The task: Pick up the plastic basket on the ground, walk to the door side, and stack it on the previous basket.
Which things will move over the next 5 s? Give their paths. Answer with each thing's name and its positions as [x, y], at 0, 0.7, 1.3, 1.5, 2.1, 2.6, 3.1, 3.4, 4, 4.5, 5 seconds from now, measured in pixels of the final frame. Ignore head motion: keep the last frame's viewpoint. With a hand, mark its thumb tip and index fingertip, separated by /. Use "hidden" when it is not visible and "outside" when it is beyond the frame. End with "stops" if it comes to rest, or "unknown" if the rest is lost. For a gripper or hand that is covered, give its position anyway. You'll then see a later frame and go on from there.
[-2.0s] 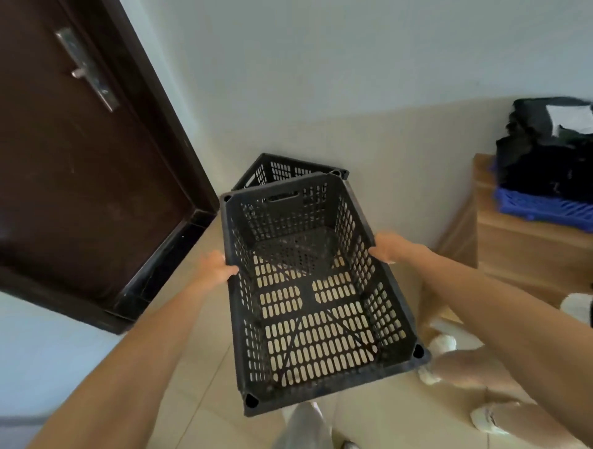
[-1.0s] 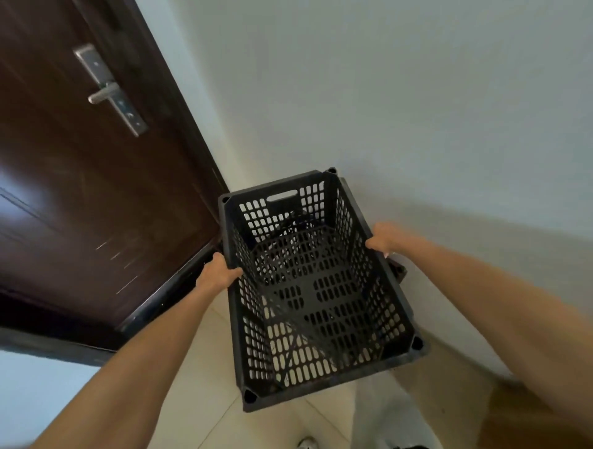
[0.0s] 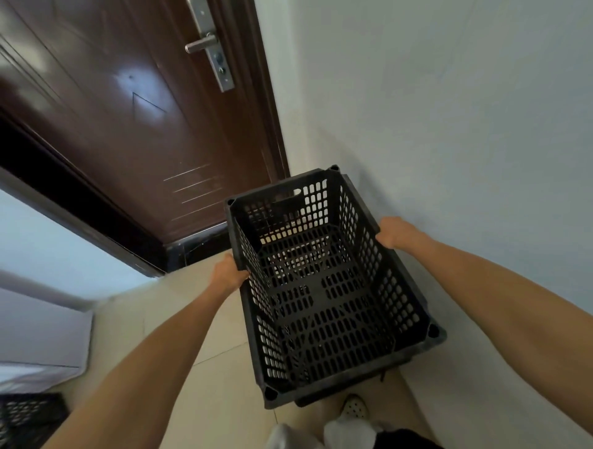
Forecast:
black plastic basket: [322, 282] [314, 295] [306, 298] [305, 297] [307, 292] [301, 301] [300, 304] [294, 294] [278, 269] [287, 261] [283, 262]
left hand: [248, 273]/[237, 263] [250, 284]/[244, 277] [332, 407]/[334, 384] [323, 416]/[331, 382] [319, 408]/[332, 381] [322, 408]/[332, 381] [266, 325]/[274, 314] [235, 282]/[242, 261] [244, 216]/[250, 192] [262, 209]/[266, 184] [258, 209]/[266, 184]
right hand: [379, 236]/[384, 240] [379, 245]/[383, 249] [346, 353]/[351, 350] [346, 351]/[351, 353] [339, 349]/[348, 356] [339, 348]/[351, 360] [297, 326]/[302, 322] [256, 299]/[263, 286] [232, 252]/[244, 240] [232, 248]/[243, 239] [230, 238]/[246, 231]

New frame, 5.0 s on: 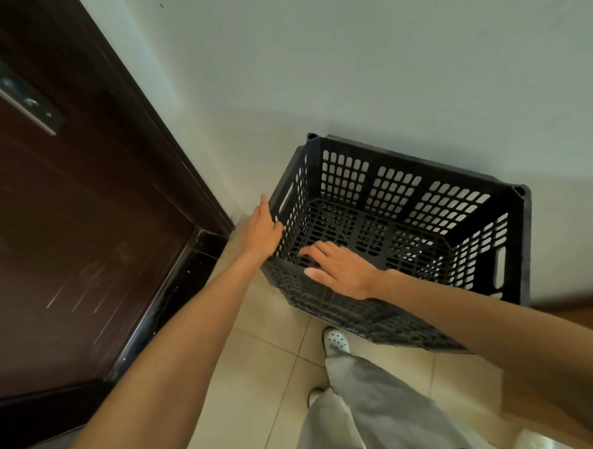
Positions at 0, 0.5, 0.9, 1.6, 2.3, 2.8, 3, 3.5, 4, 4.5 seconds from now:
black plastic basket: [394, 239] [398, 260] [393, 261] [322, 233] stops
left hand: [280, 223]/[264, 192] [275, 213]/[274, 202] [272, 214]/[272, 201] [270, 217]/[258, 198] outside outside outside unknown
right hand: [306, 268]/[301, 251] [281, 196]/[277, 188] [279, 192]/[275, 184] [295, 193]/[271, 178] [46, 423]/[46, 418] outside outside outside outside unknown

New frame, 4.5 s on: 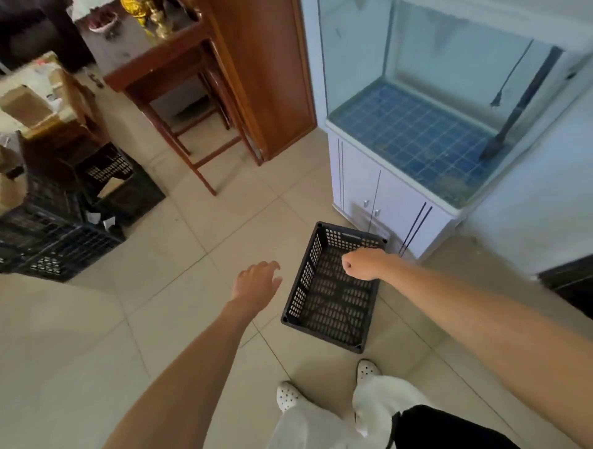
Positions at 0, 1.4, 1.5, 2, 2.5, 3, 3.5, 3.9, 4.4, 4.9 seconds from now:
black plastic basket: [334, 287] [334, 287] [334, 287] [337, 283] [322, 300] [319, 322] [357, 395] outside outside hidden
left hand: [279, 274]/[278, 264] [298, 262]/[293, 264] [300, 265]/[294, 263] [309, 265]/[301, 265] [305, 262]/[294, 264] [308, 264]/[294, 267] [375, 309]/[357, 304] [534, 392]/[483, 365] outside unknown
right hand: [353, 264]/[354, 272] [363, 306]/[365, 305] [363, 309]/[369, 308] [366, 306]/[376, 303] [363, 320]/[371, 323] [363, 369]/[373, 375] outside outside unknown

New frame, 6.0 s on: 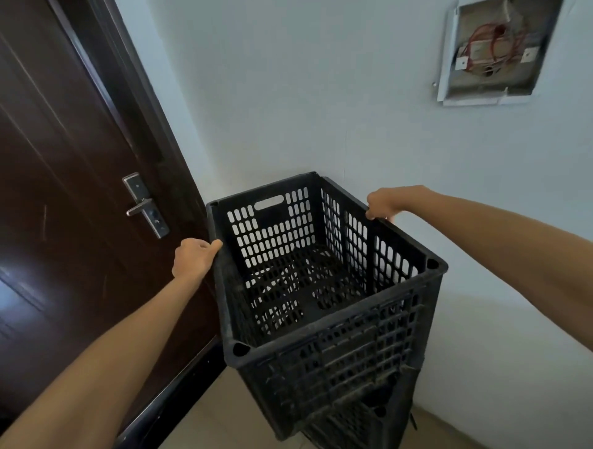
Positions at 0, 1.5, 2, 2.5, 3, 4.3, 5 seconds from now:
black plastic basket: [320, 296] [261, 298] [261, 294] [265, 283] [270, 286] [288, 276] [292, 272]
left hand: [218, 241]/[215, 261] [219, 252]/[234, 231] [226, 260]/[235, 252] [246, 273]/[252, 261] [261, 277]/[249, 273] [270, 264]/[276, 264] [339, 290]/[352, 270]
right hand: [369, 213]/[382, 217] [239, 320]/[222, 265] [267, 309]/[254, 280] [294, 304]/[306, 283] [306, 312]/[334, 295] [322, 306]/[353, 300] [402, 276]/[414, 257]

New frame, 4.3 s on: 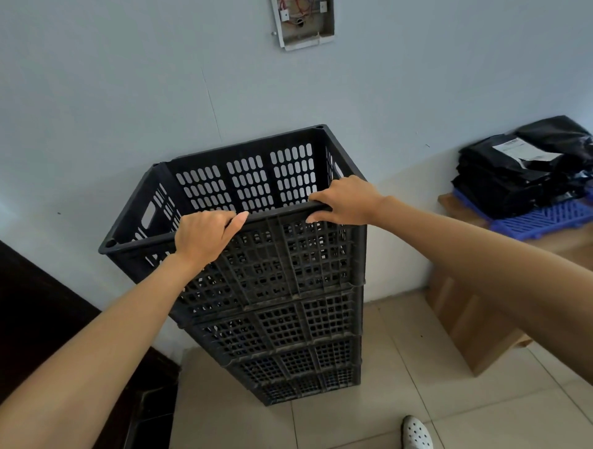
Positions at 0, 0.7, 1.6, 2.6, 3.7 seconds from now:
black plastic basket: [250, 227] [249, 223] [273, 214] [253, 216] [258, 220]
left hand: [243, 210]/[232, 223] [316, 192]/[306, 182] [345, 173]/[330, 165] [141, 215]/[116, 194] [152, 213]/[137, 178]
right hand: [306, 216]/[317, 205] [342, 164]/[336, 155] [321, 161]/[308, 153] [155, 207]/[125, 182] [201, 197]/[182, 166]

